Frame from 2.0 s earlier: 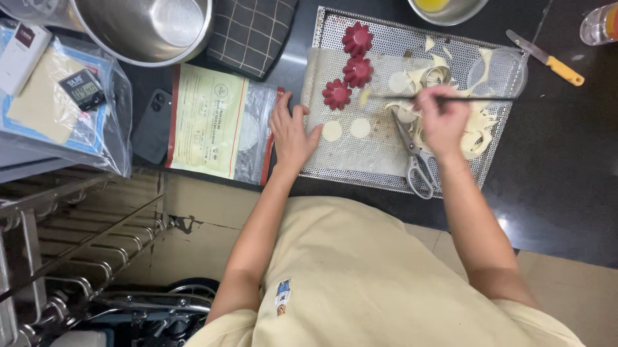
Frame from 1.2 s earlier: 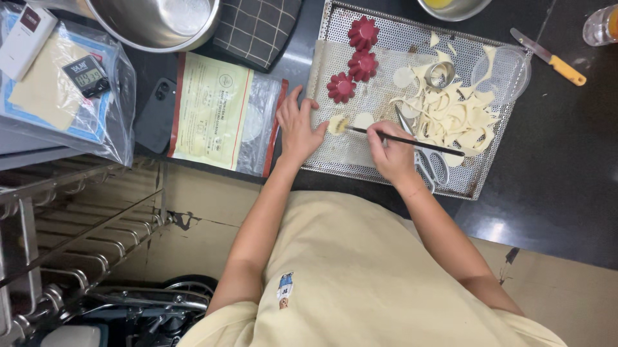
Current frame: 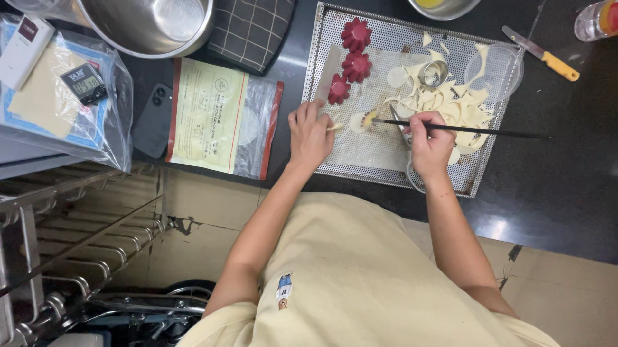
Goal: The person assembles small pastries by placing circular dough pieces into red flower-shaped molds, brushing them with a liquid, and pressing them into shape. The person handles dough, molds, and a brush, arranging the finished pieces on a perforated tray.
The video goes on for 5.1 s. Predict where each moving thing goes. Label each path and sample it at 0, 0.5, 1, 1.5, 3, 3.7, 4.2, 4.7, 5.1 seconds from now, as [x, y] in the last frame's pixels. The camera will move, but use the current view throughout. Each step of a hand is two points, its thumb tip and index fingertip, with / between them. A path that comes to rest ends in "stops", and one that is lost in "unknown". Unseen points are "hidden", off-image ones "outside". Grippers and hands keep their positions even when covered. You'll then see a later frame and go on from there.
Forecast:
black-handled pastry brush: [454, 128] [398, 163] [371, 171] [392, 138] outside [481, 92] [432, 160] [426, 167] [436, 181]
round dough piece: [334, 127] [326, 132] [323, 136] [323, 134] hidden hidden hidden hidden hidden
left hand: [331, 131]/[329, 127] [314, 137]/[313, 129] [313, 133]/[308, 128] [312, 133]/[308, 128] [362, 101]/[356, 101] [361, 113]/[351, 113] [359, 118]/[351, 116] [355, 118]/[350, 117] [366, 128]/[361, 125]
right hand: [417, 119]/[415, 121] [368, 153]/[366, 147] [351, 161]/[351, 157] [356, 137]/[356, 137] outside [463, 82]/[461, 78] [407, 146]/[408, 142] [406, 154]/[406, 149] [412, 165]/[412, 161]

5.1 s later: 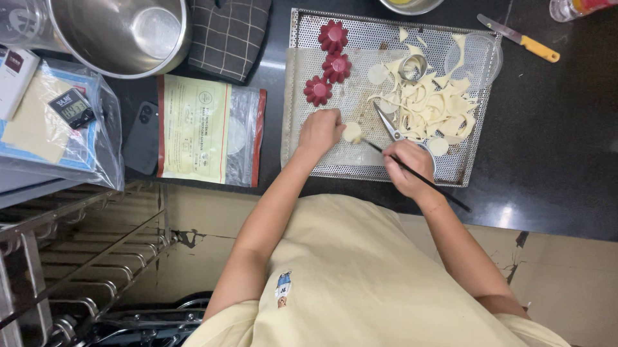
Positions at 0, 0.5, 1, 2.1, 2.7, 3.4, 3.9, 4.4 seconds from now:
black-handled pastry brush: [410, 172] [488, 125] [464, 15] [430, 155] [447, 83] stops
round dough piece: [351, 132] [355, 140] [342, 117] stops
red flower-shaped mold: [318, 91] [318, 91] [318, 91] [318, 91] [317, 92] [301, 77] [317, 89] [308, 84]
left hand: [343, 127]/[337, 124] [352, 137]/[350, 131] [332, 122]/[331, 120] [332, 116]/[325, 117] [322, 104]/[315, 78] [301, 69]/[307, 64] [323, 98]/[311, 68] [288, 77]/[310, 66]
right hand: [384, 158]/[384, 155] [460, 105]/[462, 102] [445, 0]/outside [402, 143]/[401, 139] [396, 88]/[402, 69] [393, 50]/[366, 50] [354, 71]/[369, 42] [361, 70]/[369, 50]

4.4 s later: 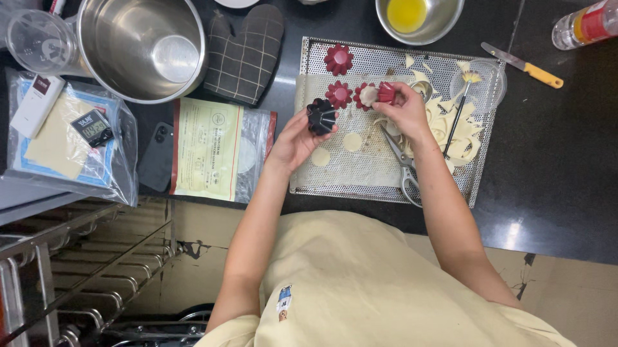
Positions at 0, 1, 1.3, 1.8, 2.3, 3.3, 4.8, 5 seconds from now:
red flower-shaped mold: [322, 117] [325, 127] [323, 124] [323, 124] [323, 124] [306, 112] [334, 132] [340, 132]
red flower-shaped mold: [385, 93] [359, 97] [375, 116] [365, 135] [371, 124] [371, 87] stops
left hand: [305, 115]/[325, 104] [331, 142]/[328, 115] [372, 142]/[367, 118] [366, 146]/[364, 136] [371, 138]/[366, 127] [293, 114]/[309, 102] [345, 143]/[340, 111] [335, 138]/[341, 117]
right hand: [373, 106]/[381, 87] [355, 113]/[364, 93] [390, 116]/[368, 109] [373, 148]/[370, 130] [372, 138]/[372, 123] [328, 104]/[329, 73] [347, 148]/[333, 118] [345, 144]/[345, 117]

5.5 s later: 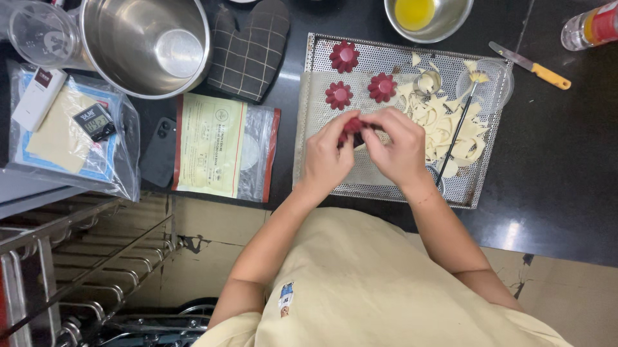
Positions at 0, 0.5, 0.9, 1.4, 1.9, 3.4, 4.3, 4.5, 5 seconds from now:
red flower-shaped mold: [353, 131] [361, 145] [362, 148] [360, 147] [361, 149] [364, 149] [358, 150] [351, 153] [375, 115]
left hand: [348, 137]/[354, 114] [360, 152]/[357, 126] [359, 157]/[362, 123] [360, 158]/[363, 123] [358, 159]/[363, 127] [356, 151]/[365, 127] [355, 165]/[353, 139] [351, 166]/[349, 153] [371, 131]/[363, 118]
right hand: [367, 130]/[367, 118] [365, 168]/[360, 127] [368, 171]/[364, 133] [366, 170]/[364, 133] [367, 173]/[364, 137] [373, 170]/[372, 134] [360, 168]/[359, 156] [356, 169]/[355, 154] [379, 122]/[379, 104]

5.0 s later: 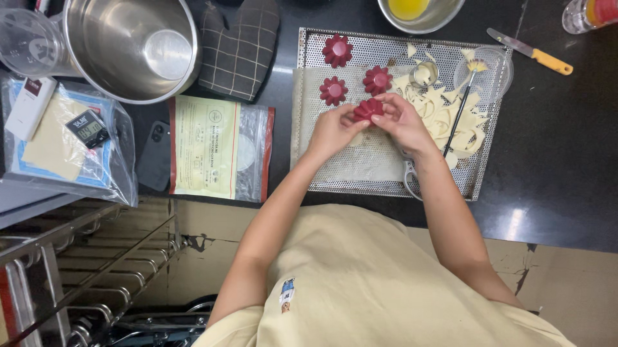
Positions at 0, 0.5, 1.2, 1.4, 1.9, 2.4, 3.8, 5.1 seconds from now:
round dough piece: [356, 139] [356, 139] [349, 144] [339, 139] [330, 126] [331, 123] [355, 142] [358, 144]
red flower-shaped mold: [333, 91] [334, 101] [331, 123] [329, 122] [329, 122] [330, 121] [351, 132] [352, 134]
left hand: [366, 127]/[357, 114] [336, 114]/[334, 89] [326, 130]/[323, 114] [338, 139]/[337, 132] [325, 121]/[322, 121] [327, 117]/[320, 117] [354, 140]/[356, 126] [348, 137]/[355, 128]
right hand: [373, 118]/[373, 99] [376, 106]/[386, 89] [356, 147]/[355, 137] [343, 140]/[346, 128] [340, 122]/[341, 113] [338, 123]/[341, 110] [366, 140]/[363, 114] [356, 144]/[360, 118]

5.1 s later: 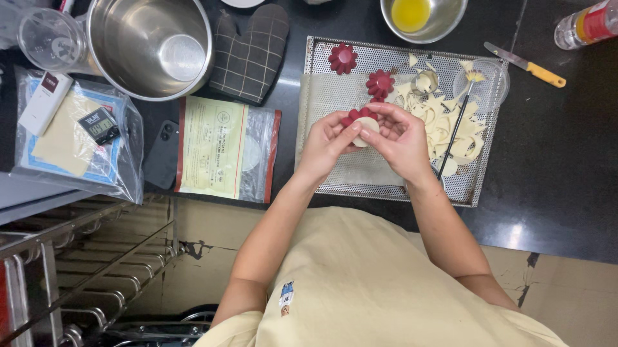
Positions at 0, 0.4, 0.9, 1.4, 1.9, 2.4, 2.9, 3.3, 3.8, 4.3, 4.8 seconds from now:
round dough piece: [365, 131] [366, 133] [362, 131] [358, 131] [332, 117] [332, 114] [365, 128] [371, 131] hidden hidden hidden
red flower-shaped mold: [377, 102] [377, 102] [377, 102] [377, 102] [376, 110] [375, 108] [383, 129] [380, 132] [375, 134] [389, 194] [386, 185]
red flower-shaped mold: [359, 122] [360, 126] [358, 125] [357, 125] [328, 117] [325, 117] [354, 126] [362, 128] [366, 142] [389, 187] [386, 178]
left hand: [355, 125]/[362, 118] [352, 125]/[363, 118] [362, 133]/[362, 119] [367, 136]/[362, 117] [302, 107]/[326, 108] [311, 117]/[322, 113] [347, 132]/[353, 128] [356, 139]/[360, 129] [373, 154]/[367, 144] [379, 210]/[383, 183] [376, 205]/[373, 180]
right hand: [363, 131]/[367, 107] [367, 133]/[370, 108] [385, 123]/[372, 108] [377, 128]/[368, 111] [373, 127]/[389, 103] [367, 121]/[383, 97] [370, 150]/[378, 110] [364, 153]/[376, 114] [358, 155]/[373, 117] [393, 199]/[400, 184] [390, 196]/[400, 184]

